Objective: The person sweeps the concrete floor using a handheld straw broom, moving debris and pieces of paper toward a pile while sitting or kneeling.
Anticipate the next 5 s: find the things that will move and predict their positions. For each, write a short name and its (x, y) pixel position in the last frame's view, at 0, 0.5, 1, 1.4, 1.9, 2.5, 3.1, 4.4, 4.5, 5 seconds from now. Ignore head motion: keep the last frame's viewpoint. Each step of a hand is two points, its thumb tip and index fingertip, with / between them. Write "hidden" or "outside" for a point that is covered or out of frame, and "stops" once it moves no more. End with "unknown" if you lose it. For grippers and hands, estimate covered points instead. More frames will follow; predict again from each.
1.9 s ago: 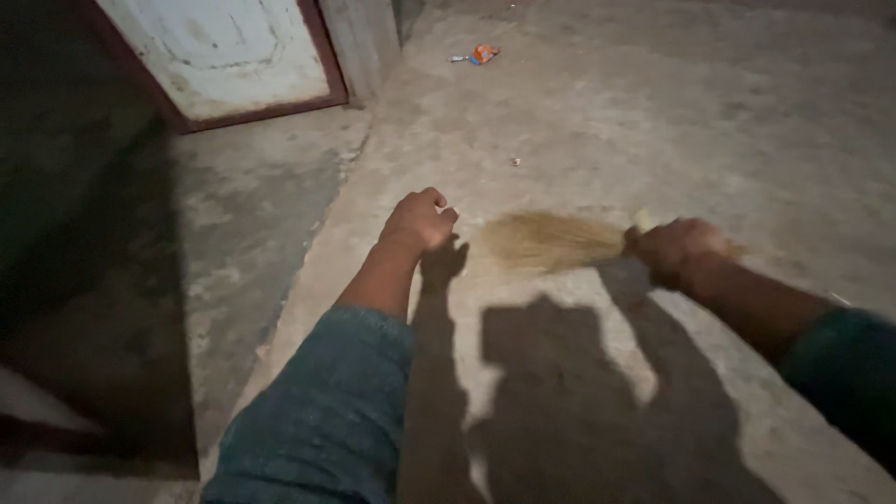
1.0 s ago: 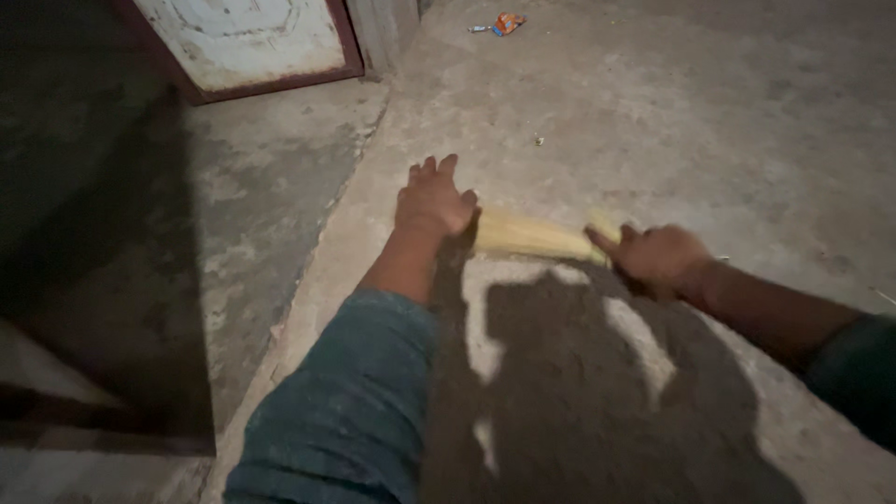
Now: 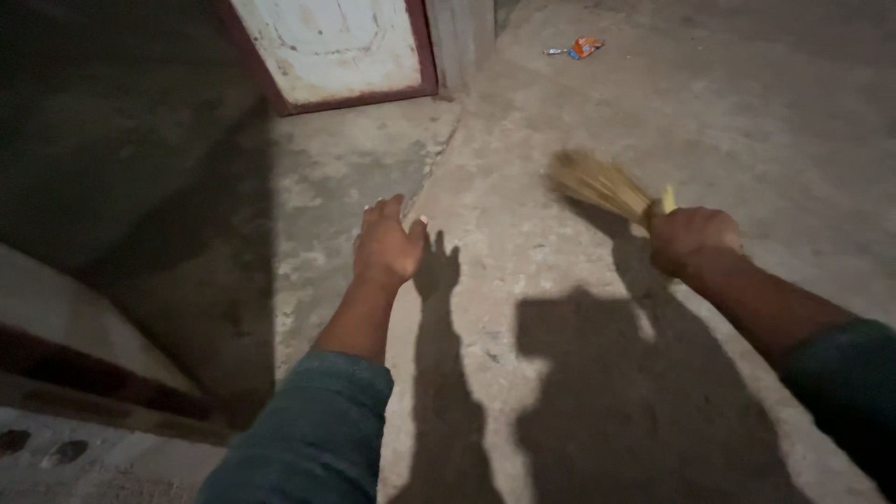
straw hand broom: (627, 200) (529, 277) (496, 324) (542, 227) (823, 243) (892, 286) (869, 154) (636, 142) (604, 136) (512, 202)
left hand: (422, 222)/(397, 194) (452, 219)/(430, 197) (456, 218)/(433, 202) (469, 212)/(442, 197) (547, 205)/(517, 185) (641, 221)/(607, 194) (768, 249)/(741, 204) (719, 187)/(742, 122) (683, 186)/(707, 125) (496, 193)/(497, 139)
right hand: (650, 245)/(646, 227) (570, 295)/(577, 280) (550, 313)/(528, 302) (582, 271)/(582, 238) (814, 297)/(829, 274) outside (830, 237)/(866, 232) (722, 196)/(731, 166) (688, 188)/(697, 157) (584, 219)/(585, 203)

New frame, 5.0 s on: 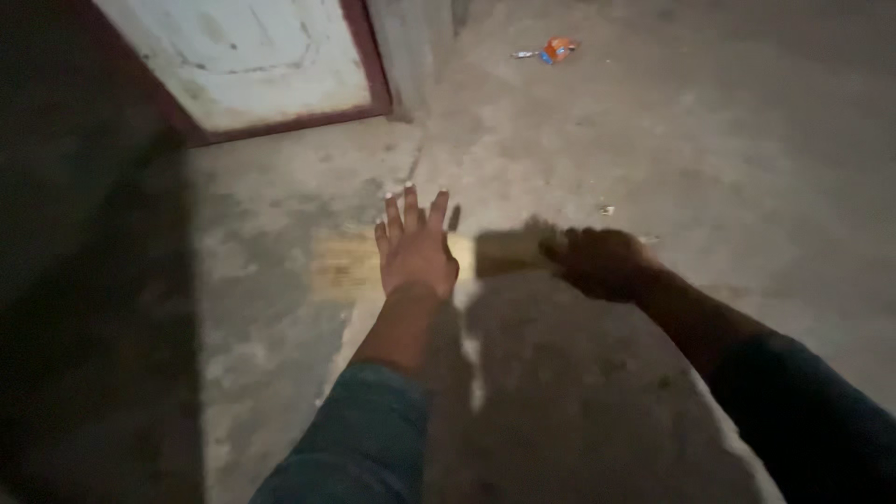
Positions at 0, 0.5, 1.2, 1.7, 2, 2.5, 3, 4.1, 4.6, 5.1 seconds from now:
straw hand broom: (469, 256) (529, 211) (528, 180) (687, 232) (621, 222) (764, 160) outside outside hidden hidden
left hand: (449, 258)/(443, 188) (444, 274)/(407, 210) (462, 273)/(449, 212) (526, 257)/(514, 207) (585, 243)/(580, 185) (687, 203)/(692, 144) (743, 237)/(715, 205) outside unknown
right hand: (559, 273)/(557, 250) (571, 249)/(571, 230) (562, 242)/(571, 226) (686, 285)/(710, 283) (669, 291)/(689, 274) (680, 206)/(679, 212) (847, 248)/(851, 254) outside unknown

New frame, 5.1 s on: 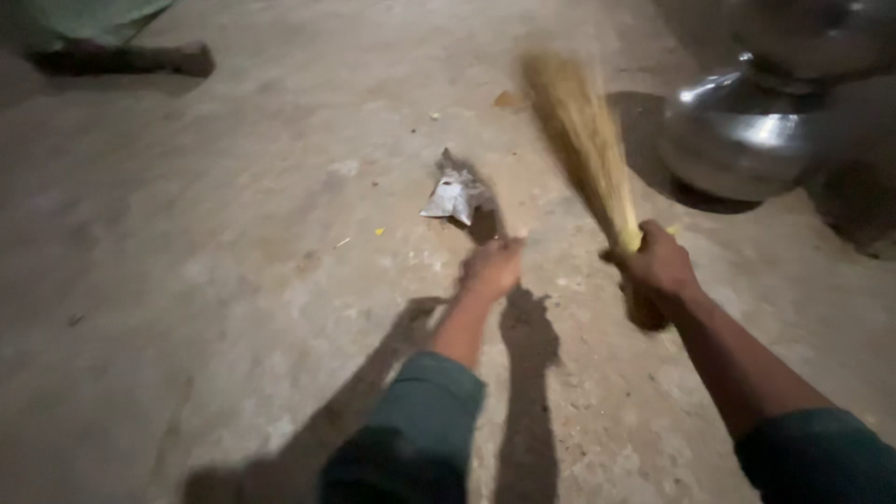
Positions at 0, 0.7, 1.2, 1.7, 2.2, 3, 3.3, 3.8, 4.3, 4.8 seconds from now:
straw hand broom: (599, 179) (348, 332) (688, 243) (316, 324) (570, 300) (761, 367) (536, 380) (691, 465) (647, 458) (332, 407)
left hand: (521, 235)/(503, 246) (448, 227)/(438, 241) (425, 199)/(413, 209) (409, 199)/(400, 210) (427, 200)/(414, 208) (620, 240)/(602, 233) (747, 253)/(717, 241) (782, 404)/(738, 365) (555, 428)/(527, 388) outside/(223, 495)
right hand: (609, 246)/(626, 237) (448, 357)/(451, 350) (690, 259)/(686, 249) (451, 310)/(444, 289) (606, 298)/(603, 280) (825, 408)/(820, 394) (661, 432)/(674, 432) outside/(677, 490) (563, 471)/(591, 463) outside/(392, 477)

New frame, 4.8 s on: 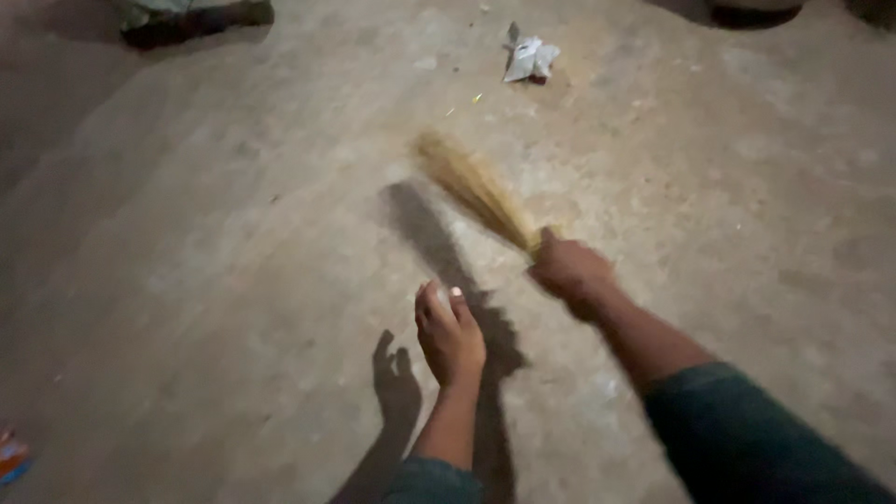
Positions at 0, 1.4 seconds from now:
straw hand broom: (493, 207) (581, 324)
left hand: (459, 286)/(438, 274) (395, 420)/(357, 399)
right hand: (541, 269)/(549, 248) (560, 374)/(587, 363)

